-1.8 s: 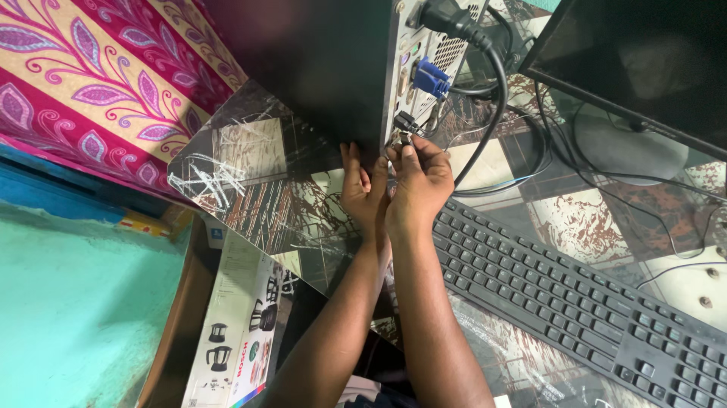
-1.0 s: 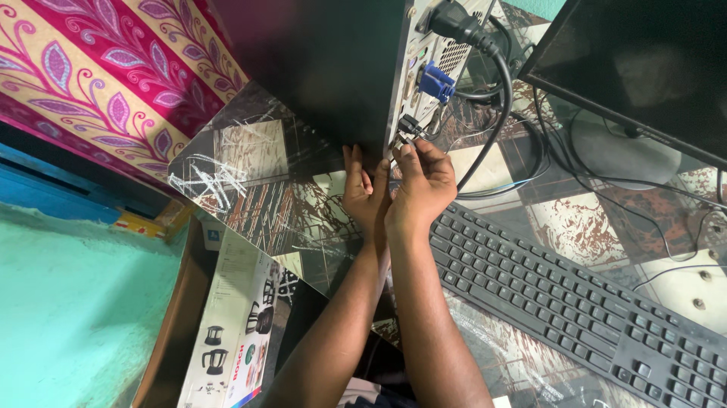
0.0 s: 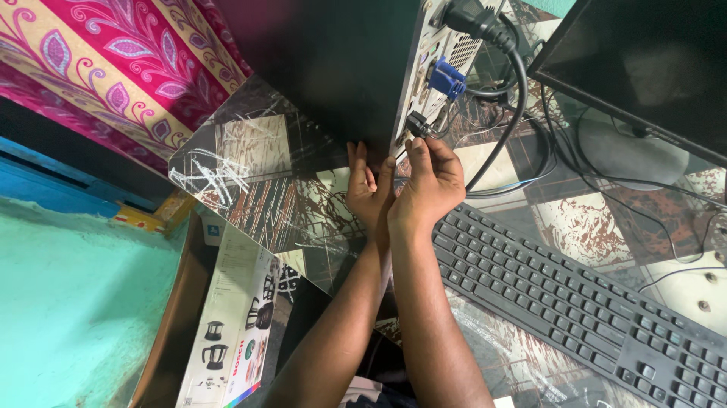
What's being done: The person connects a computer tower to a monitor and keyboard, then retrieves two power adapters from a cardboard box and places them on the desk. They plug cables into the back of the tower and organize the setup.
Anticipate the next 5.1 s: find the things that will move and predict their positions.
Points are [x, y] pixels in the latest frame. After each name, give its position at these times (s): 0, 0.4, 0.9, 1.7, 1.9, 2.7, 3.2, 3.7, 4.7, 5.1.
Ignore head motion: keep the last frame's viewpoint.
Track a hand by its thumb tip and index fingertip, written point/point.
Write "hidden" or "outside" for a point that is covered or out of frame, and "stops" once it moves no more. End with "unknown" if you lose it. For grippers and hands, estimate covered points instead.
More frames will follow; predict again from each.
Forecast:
black computer tower: [350, 57] [351, 56] [351, 58] [348, 59] [347, 61] [348, 52] [322, 58] [319, 55] [361, 41] [366, 47]
left hand: [390, 161]/[364, 142] [388, 160]/[365, 142] [387, 159]/[365, 142] [393, 162]/[365, 141] [396, 163]/[364, 141] [383, 150]/[361, 131] [377, 126]/[351, 106] [379, 127]/[350, 105] [258, 5]/outside [249, 7]/outside
right hand: [418, 142]/[426, 140] [420, 146]/[424, 137] [415, 155]/[419, 137] [418, 159]/[418, 136] [415, 158]/[415, 136] [421, 165]/[428, 140] [395, 35]/outside unknown

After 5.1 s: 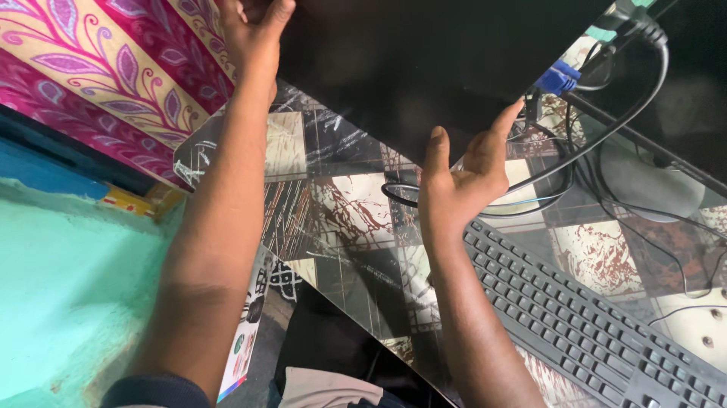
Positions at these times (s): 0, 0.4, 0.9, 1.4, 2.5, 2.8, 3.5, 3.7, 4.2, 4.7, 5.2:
black computer tower: [420, 62] [402, 63] [380, 56] [342, 82] [347, 81] [351, 59] [322, 57] [334, 54] [303, 55] [333, 75] [333, 75]
left hand: [291, 1]/outside [254, 22]/[197, 15] [296, 112]/[202, 125] [398, 216]/[287, 222] [419, 235]/[326, 214] [416, 250]/[336, 212] [376, 242]/[310, 195] [358, 239]/[309, 195] [224, 113]/[229, 107] [460, 256]/[441, 207] [511, 222]/[550, 170]
right hand: [440, 131]/[516, 100] [481, 123]/[542, 90] [526, 68]/[540, 34] [514, 28]/outside [448, 108]/[463, 81] [448, 125]/[458, 101] [382, 162]/[416, 130] [383, 172]/[416, 137] [443, 272]/[453, 244] [522, 244]/[568, 209] [519, 217]/[579, 168]

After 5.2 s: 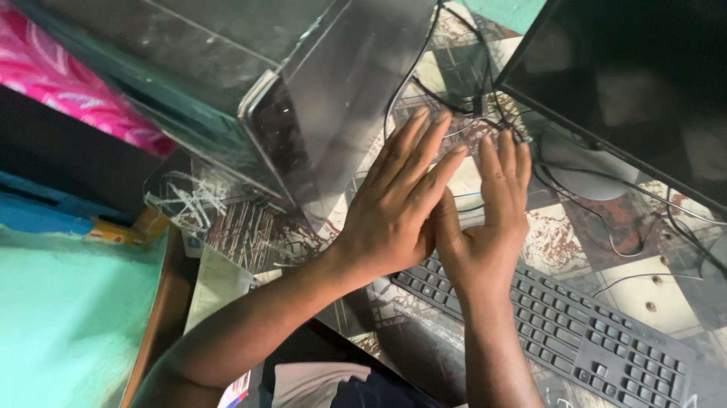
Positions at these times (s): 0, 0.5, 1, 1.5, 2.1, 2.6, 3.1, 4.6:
left hand: [439, 195]/[457, 144] [456, 133]/[478, 66] outside outside outside outside outside outside
right hand: [446, 190]/[485, 140] [458, 117]/[495, 47] outside outside outside outside outside outside

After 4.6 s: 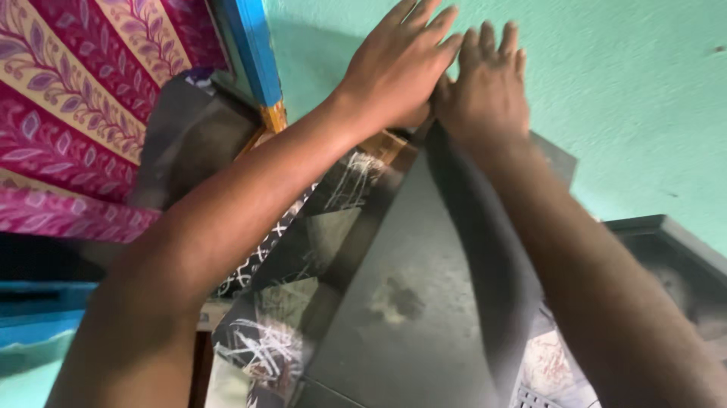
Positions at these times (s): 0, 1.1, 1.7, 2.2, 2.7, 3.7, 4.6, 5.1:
black keyboard: [540, 399] [540, 399] [540, 399] [540, 399] [540, 399] [540, 399] [540, 399] outside
small open cardboard box: [386, 145] [422, 123] [361, 74] [282, 295] hidden outside outside outside
left hand: [432, 69]/[454, 35] [394, 123]/[390, 129] [308, 41]/[310, 28] [56, 93]/[144, 73] outside outside [607, 302]/[602, 284] outside/[545, 377]
right hand: [442, 74]/[475, 26] [437, 106]/[457, 77] [387, 113]/[421, 20] [399, 339]/[443, 304] outside outside outside [579, 402]/outside

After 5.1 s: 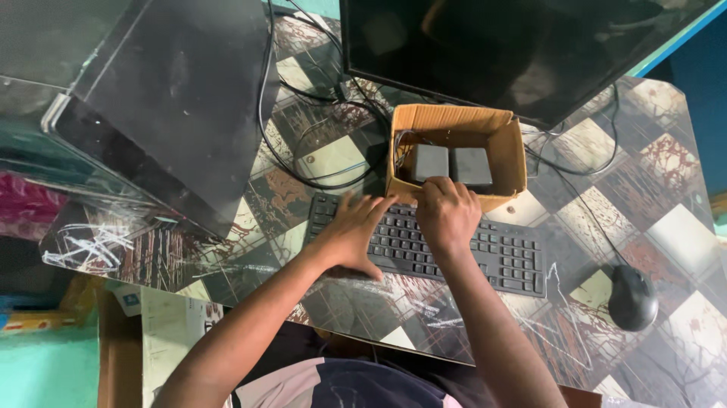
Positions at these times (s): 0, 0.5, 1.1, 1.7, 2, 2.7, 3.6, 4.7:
black keyboard: [426, 244] [415, 275] [399, 274] [406, 280] stops
small open cardboard box: [457, 156] [423, 170] [416, 181] stops
small black speaker: [471, 167] [471, 167] [420, 172] [412, 192] [422, 194] [428, 178] [385, 133] [435, 159]
small black speaker: [431, 163] [431, 163] [431, 163] [396, 201] [399, 200] [405, 221] [395, 205] [498, 189]
left hand: [378, 279]/[392, 195] [369, 310]/[370, 235] [376, 288]/[370, 254] [408, 218]/[408, 175] [411, 220]/[410, 165] [438, 216]/[422, 145] [415, 192]/[391, 129] [454, 210]/[421, 150]
right hand: [417, 192]/[423, 192] [382, 229]/[384, 224] [442, 216]/[433, 171] [434, 213]/[422, 168] [436, 215]/[427, 165] [441, 207]/[442, 156] [372, 211]/[403, 189] [495, 190]/[514, 187]

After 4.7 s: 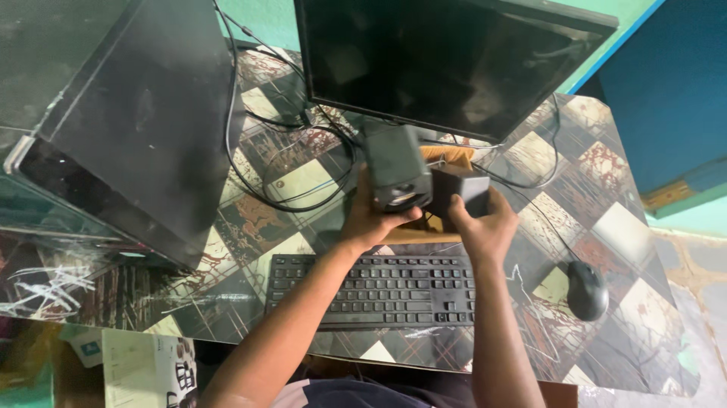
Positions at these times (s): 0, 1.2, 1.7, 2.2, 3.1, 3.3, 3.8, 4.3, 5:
small open cardboard box: [429, 204] [482, 199] [599, 208] [611, 229] stops
small black speaker: [395, 165] [459, 152] [606, 155] [642, 190] [545, 74] [406, 72] [358, 179] [367, 201] [376, 200]
small black speaker: [459, 196] [522, 199] [656, 209] [671, 237] [676, 98] [528, 91] [400, 183] [401, 198] [410, 196]
left hand: [421, 217]/[386, 164] [479, 193]/[433, 156] [614, 201]/[573, 146] [637, 229]/[612, 175] [579, 126]/[545, 57] [421, 147]/[393, 57] [365, 215]/[344, 177] [371, 234]/[345, 187] [389, 218]/[362, 217]
right hand: [456, 198]/[473, 194] [519, 213]/[548, 201] [641, 224]/[673, 213] [649, 239]/[680, 247] [590, 98]/[662, 67] [492, 107]/[555, 63] [389, 184]/[425, 178] [387, 197]/[419, 199] [460, 213]/[461, 203]

